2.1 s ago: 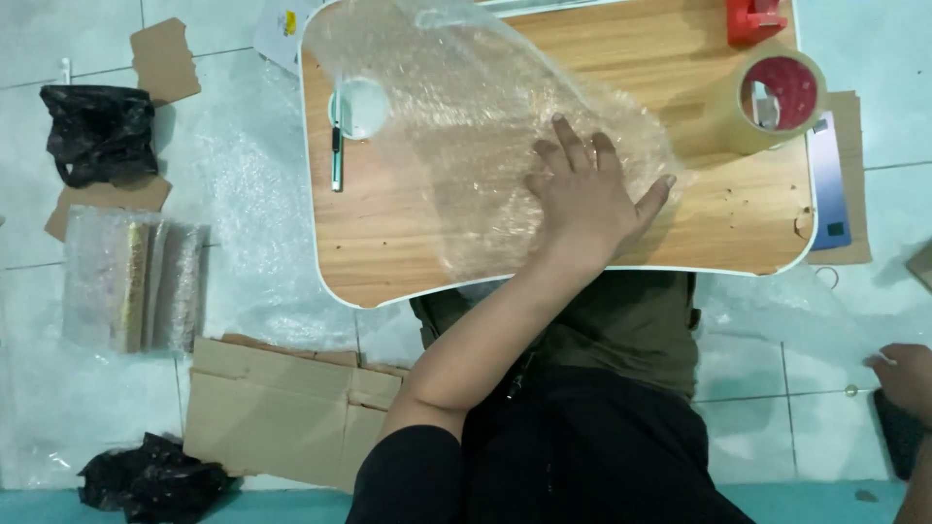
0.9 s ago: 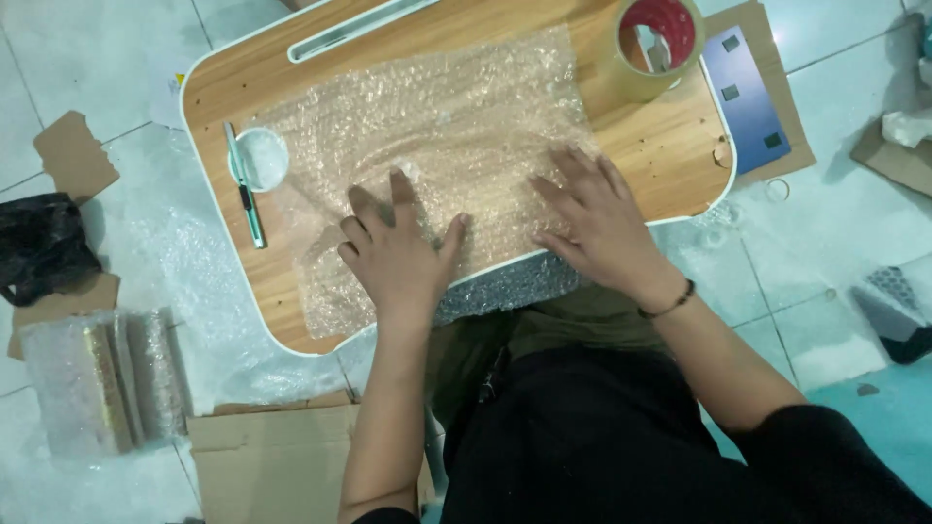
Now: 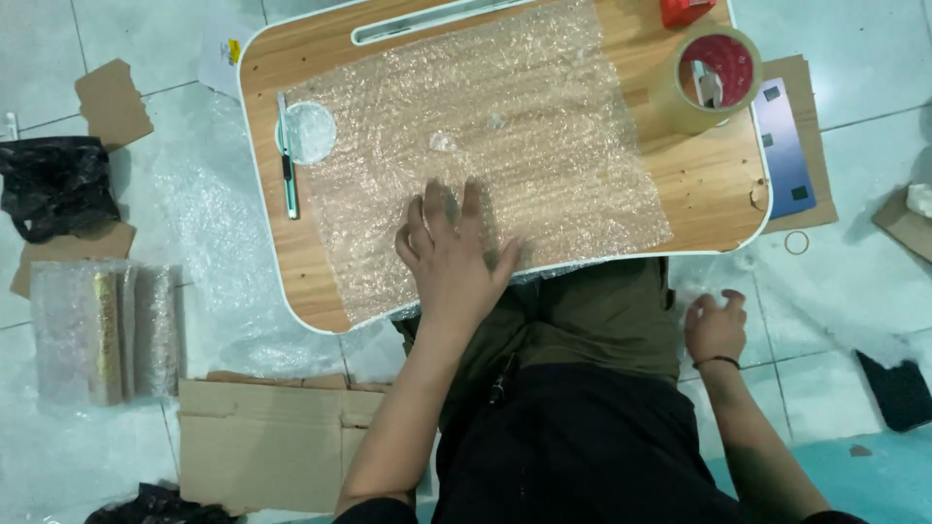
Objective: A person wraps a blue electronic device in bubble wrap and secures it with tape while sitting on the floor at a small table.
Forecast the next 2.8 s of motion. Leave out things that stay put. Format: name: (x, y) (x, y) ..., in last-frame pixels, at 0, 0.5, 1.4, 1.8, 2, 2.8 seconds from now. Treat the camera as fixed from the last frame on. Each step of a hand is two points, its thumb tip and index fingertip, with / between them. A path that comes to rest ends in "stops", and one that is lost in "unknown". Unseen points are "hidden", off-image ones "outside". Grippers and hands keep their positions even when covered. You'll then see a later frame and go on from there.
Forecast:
rectangular bubble wrap sheet: (815, 313) (754, 298) (377, 207) (379, 210) (381, 212) (378, 187)
left hand: (523, 238)/(472, 183) (503, 270)/(493, 219) (310, 284)/(272, 226) (317, 302)/(273, 249) (317, 303)/(296, 251) (315, 296)/(290, 248)

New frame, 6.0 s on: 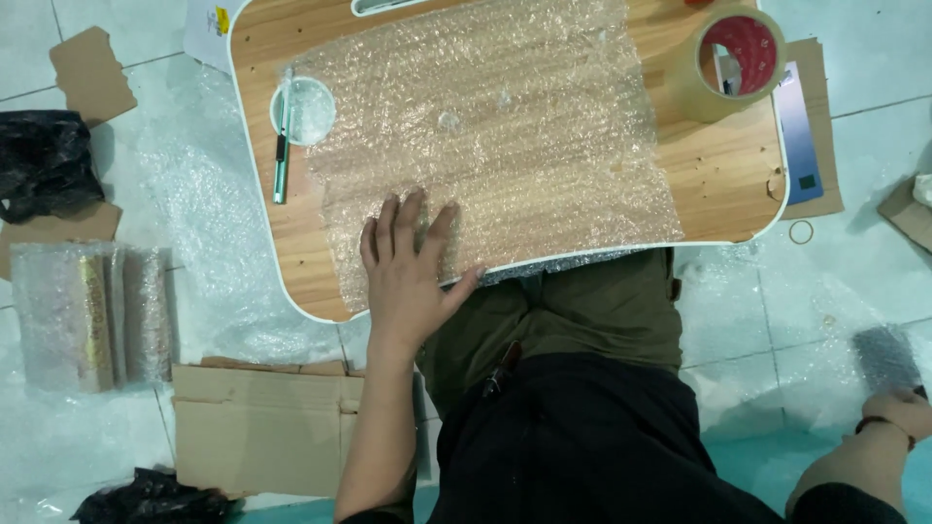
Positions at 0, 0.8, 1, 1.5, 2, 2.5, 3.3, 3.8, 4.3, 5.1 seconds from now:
blue plate with black square pads: (798, 138) (798, 138) (798, 138) (798, 138) (792, 125) (793, 123) (878, 132) outside (645, 96) (477, 105)
left hand: (485, 268)/(454, 207) (486, 262)/(454, 201) (481, 257)/(450, 195) (483, 254)/(452, 196) (476, 253)/(453, 201) (475, 251)/(452, 203) (472, 249)/(451, 203) (459, 250)/(440, 212) (524, 243)/(515, 188) (442, 177)/(434, 156)

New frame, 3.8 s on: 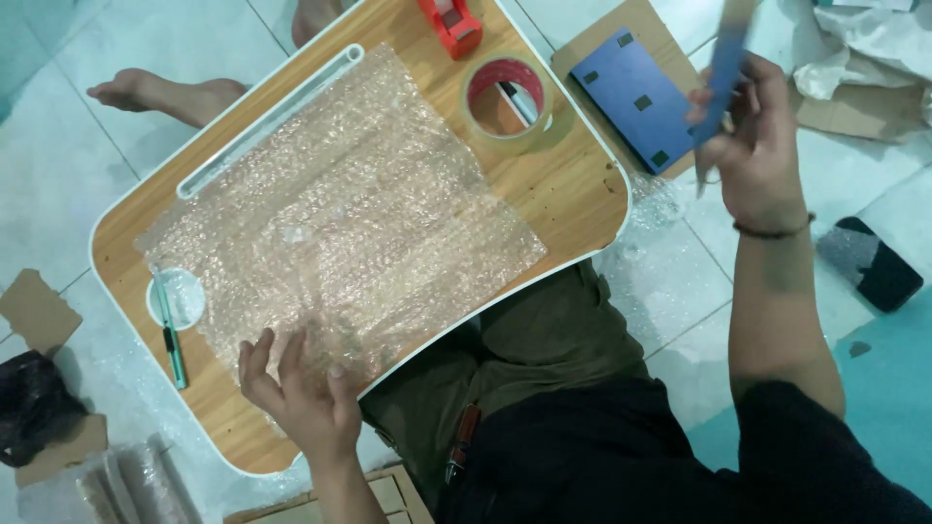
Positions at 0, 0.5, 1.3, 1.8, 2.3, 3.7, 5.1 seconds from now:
blue plate with black square pads: (724, 80) (307, 244) (243, 258) (266, 249) (296, 238) (306, 243) (316, 234)
left hand: (333, 360)/(304, 331) (370, 343)/(324, 308) (285, 305)/(280, 281) (304, 285)/(290, 255) (297, 278)/(287, 260) (313, 317)/(295, 298) (301, 350)/(269, 326)
right hand: (704, 152)/(731, 59) (450, 289)/(447, 196) (335, 315)/(347, 231) (343, 329)/(362, 247) (358, 344)/(368, 253) (352, 346)/(356, 250) (489, 207)/(499, 205)

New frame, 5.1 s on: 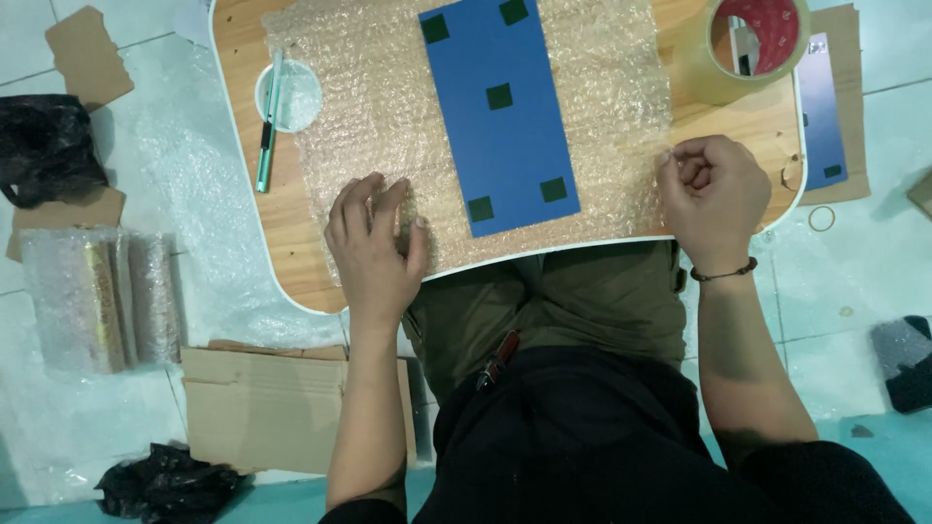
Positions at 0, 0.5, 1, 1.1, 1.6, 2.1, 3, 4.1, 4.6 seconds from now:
blue plate with black square pads: (499, 105) (499, 105) (499, 105) (499, 105) (488, 108) (490, 100) (593, 81) (824, 108) (811, 93)
left hand: (419, 221)/(404, 181) (419, 220)/(403, 182) (436, 219)/(419, 188) (500, 221)/(468, 169) (436, 212)/(427, 167) (426, 220)/(409, 182) (429, 225)/(403, 180) (430, 218)/(414, 177) (427, 220)/(416, 181)
right hand: (667, 157)/(679, 160) (679, 155)/(683, 158) (676, 165)/(686, 139) (666, 162)/(683, 128) (481, 212)/(521, 141) (468, 208)/(495, 101) (699, 141)/(608, 86) (784, 178)/(883, 102) (780, 167)/(855, 85)

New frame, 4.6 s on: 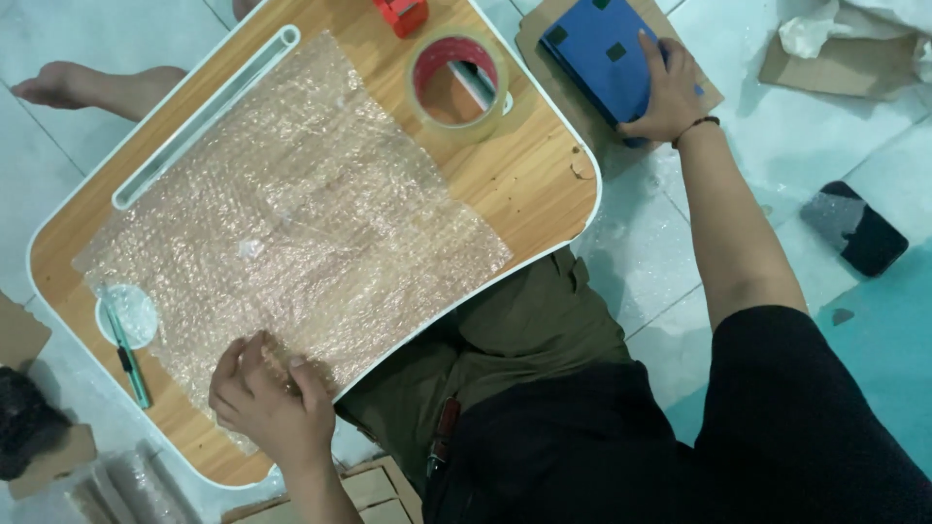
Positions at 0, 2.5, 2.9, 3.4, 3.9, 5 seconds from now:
crinkled bubble wrap sheet: (291, 245) outside (126, 456) (106, 435) (110, 408) (110, 408)
rectangular bubble wrap sheet: (772, 233) (478, 303) (401, 233) (375, 222) (315, 249) (306, 237)
blue plate with black square pads: (615, 52) hidden hidden hidden hidden (510, 149)
left hand: (293, 361)/(261, 337) outside (133, 414)/(87, 398) (101, 389)/(108, 370) (90, 297)/(80, 292) (295, 292)/(223, 255)
right hand: (624, 126)/(641, 35) (317, 254)/(289, 262) (189, 184)/(132, 185) (177, 213)/(128, 207) (237, 223)/(179, 168) (332, 246)/(308, 184)

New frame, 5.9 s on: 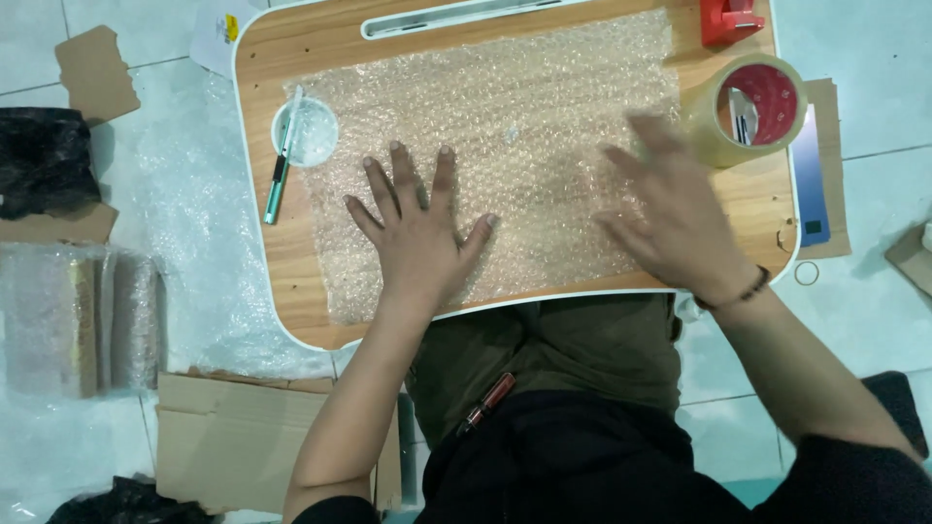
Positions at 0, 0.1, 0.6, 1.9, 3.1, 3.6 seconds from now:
blue plate with black square pads: (810, 175) (810, 175) (801, 156) outside (567, 116) (562, 122)
left hand: (493, 217)/(442, 150) (492, 217)/(442, 149) (492, 216)/(438, 151) (505, 216)/(459, 144) (519, 172)/(509, 150) (519, 177)/(506, 157)
right hand: (602, 209)/(614, 144) (700, 190)/(708, 144) (801, 200)/(850, 170) (891, 242)/outside (549, 222)/(627, 143) (545, 220)/(612, 151)

